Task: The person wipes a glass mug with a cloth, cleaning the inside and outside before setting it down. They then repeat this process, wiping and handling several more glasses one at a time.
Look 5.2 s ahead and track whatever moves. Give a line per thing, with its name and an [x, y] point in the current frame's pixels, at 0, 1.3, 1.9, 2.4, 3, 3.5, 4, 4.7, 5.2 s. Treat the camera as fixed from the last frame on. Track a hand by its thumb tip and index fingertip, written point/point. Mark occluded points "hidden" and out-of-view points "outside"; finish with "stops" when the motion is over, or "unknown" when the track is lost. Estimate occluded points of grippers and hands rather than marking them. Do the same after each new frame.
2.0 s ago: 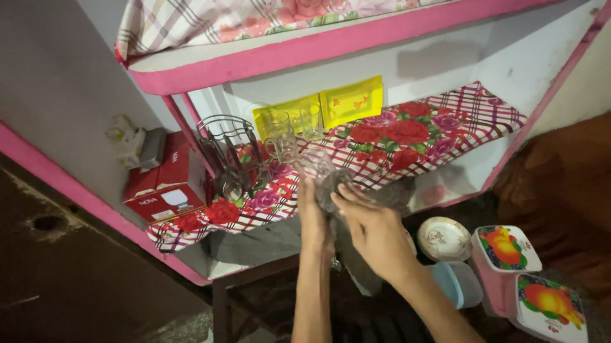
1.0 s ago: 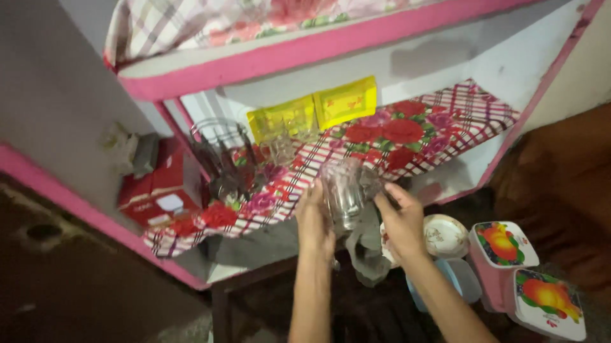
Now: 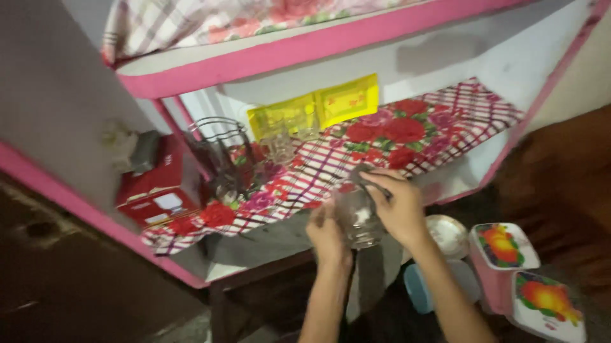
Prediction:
clear glass mug: [358, 217] [332, 196] [320, 196] [307, 189] [308, 203] [322, 209] [311, 196] [319, 193] [324, 185]
grey cloth: [372, 248] [364, 236] [342, 237] [326, 231] [337, 234] [347, 221] [349, 233] [334, 233] [348, 242]
left hand: [328, 200]/[335, 199] [295, 176]/[322, 165] [298, 185]/[315, 175] [278, 183]/[299, 177] [280, 193]/[301, 185] [284, 197]/[304, 187] [289, 189]/[304, 178] [299, 179]/[311, 178] [319, 177]/[329, 174]
right hand: [369, 187]/[364, 172] [347, 175]/[337, 158] [335, 180]/[314, 162] [333, 221]/[317, 201] [338, 183]/[332, 171] [341, 176]/[325, 159] [359, 192]/[350, 173] [341, 222]/[336, 205] [345, 191]/[337, 179]

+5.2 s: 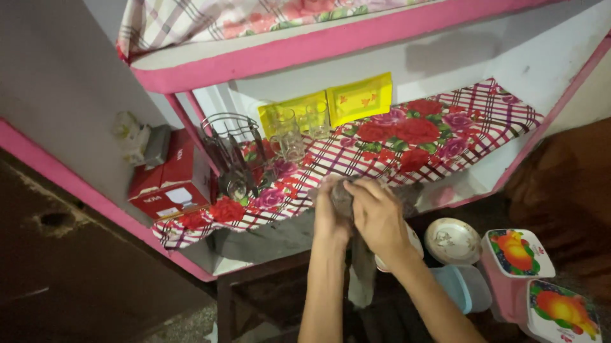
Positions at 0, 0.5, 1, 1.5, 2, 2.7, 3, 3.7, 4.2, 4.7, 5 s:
clear glass mug: [334, 189] [332, 196] [332, 200] [326, 203] [336, 215] [341, 140] [329, 125] [323, 121] stops
grey cloth: [359, 248] [359, 231] [370, 257] [353, 236] [377, 263] [372, 199] [355, 188] [351, 189] stops
left hand: [329, 181]/[339, 178] [335, 181]/[333, 175] [344, 184]/[319, 184] [334, 188]/[300, 189] [338, 208]/[321, 191] [334, 168]/[310, 142] [315, 155]/[311, 154] [314, 164]/[312, 164] stops
right hand: [356, 196]/[349, 184] [362, 205]/[358, 193] [369, 206]/[365, 195] [354, 219]/[355, 217] [371, 231]/[374, 227] [345, 163]/[342, 153] [329, 149]/[339, 120] [322, 156]/[337, 128] [329, 162]/[337, 149] [326, 158]/[333, 144] [326, 159]/[333, 145]

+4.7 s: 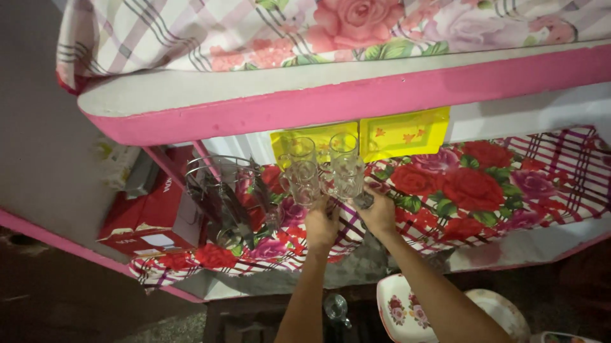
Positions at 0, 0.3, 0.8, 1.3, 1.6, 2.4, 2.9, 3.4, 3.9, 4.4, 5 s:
clear glass mug: [336, 307] [336, 307] [336, 307] [336, 307] [335, 301] outside outside outside outside outside outside
grey cloth: [370, 243] [371, 243] [374, 259] [371, 285] [374, 293] outside outside outside outside outside outside
left hand: [337, 207]/[329, 197] [336, 207]/[329, 200] [333, 233]/[328, 235] [312, 293]/[308, 294] [300, 304]/[294, 305] outside/[287, 319] outside outside outside outside outside
right hand: [349, 201]/[361, 184] [349, 201]/[361, 184] [367, 232]/[375, 229] [356, 317]/[367, 310] [354, 310]/[354, 296] [334, 330]/[332, 309] [358, 331]/[362, 304] outside/[338, 327] [353, 299]/[336, 306] outside [400, 323]/[389, 322]

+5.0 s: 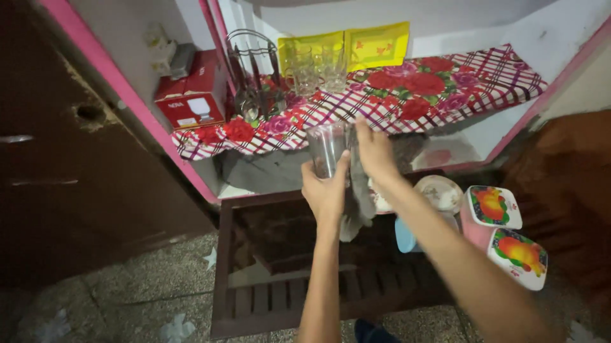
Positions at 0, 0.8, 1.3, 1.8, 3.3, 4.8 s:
clear glass mug: [328, 151] [333, 106] [333, 101] [308, 99] [283, 98] [305, 98]
grey cloth: [357, 195] [354, 152] [361, 141] [336, 155] [313, 144] [334, 152]
left hand: [347, 153]/[325, 160] [343, 115]/[319, 125] [334, 106]/[313, 122] [304, 105]/[315, 119] [281, 108]/[304, 105] [298, 105]/[323, 103]
right hand: [357, 120]/[353, 137] [354, 125]/[362, 118] [367, 115]/[360, 111] [341, 128]/[340, 115] [314, 131]/[312, 123] [352, 111]/[353, 100]

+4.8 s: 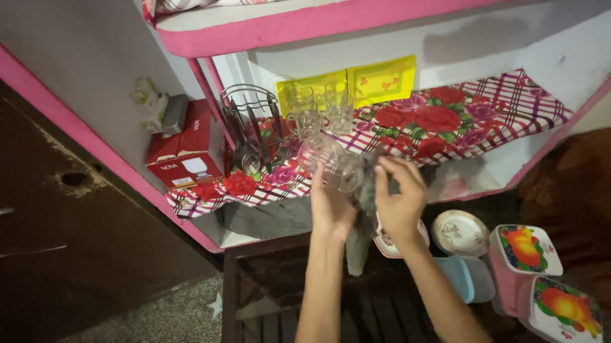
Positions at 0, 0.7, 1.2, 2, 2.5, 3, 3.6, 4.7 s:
clear glass mug: [331, 163] [340, 175] [343, 172] [327, 167] [346, 175] [332, 169] [340, 179] [338, 175]
grey cloth: [364, 214] [367, 215] [362, 230] [349, 219] [372, 226] [354, 227] [389, 238] [369, 230]
left hand: [320, 161]/[346, 155] [320, 170]/[349, 171] [316, 172]/[341, 164] [308, 167]/[330, 161] [325, 173]/[350, 170] [309, 173]/[332, 166] [315, 181]/[342, 168] [310, 172]/[338, 164]
right hand: [382, 168]/[383, 157] [352, 165]/[344, 152] [356, 140]/[352, 129] [356, 174]/[353, 162] [354, 132]/[352, 123] [357, 192]/[353, 179] [351, 163]/[348, 147] [368, 199]/[356, 185]

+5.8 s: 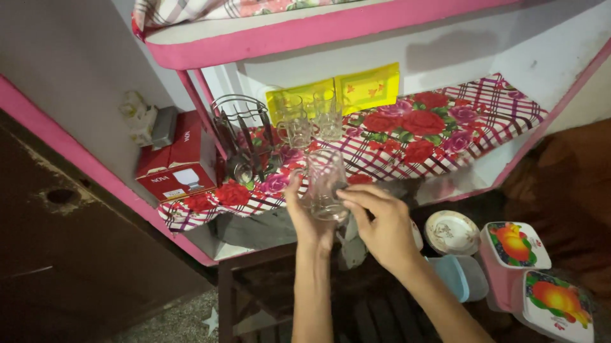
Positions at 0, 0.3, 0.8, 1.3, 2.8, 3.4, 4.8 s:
clear glass mug: [327, 186] [349, 188] [335, 184] [351, 179] [340, 179] [355, 176] [338, 185]
grey cloth: [352, 240] [364, 247] [369, 233] [374, 236] [366, 240] [379, 230] [372, 239]
left hand: [293, 181]/[327, 172] [314, 178]/[351, 172] [302, 180]/[333, 165] [341, 182]/[352, 172] [319, 179]/[332, 173] [329, 176]/[346, 168] [324, 182]/[341, 181]
right hand: [350, 201]/[342, 187] [364, 155]/[359, 144] [360, 195]/[354, 181] [369, 152]/[366, 140] [354, 186]/[350, 173] [371, 147]/[367, 137] [359, 181]/[350, 169]

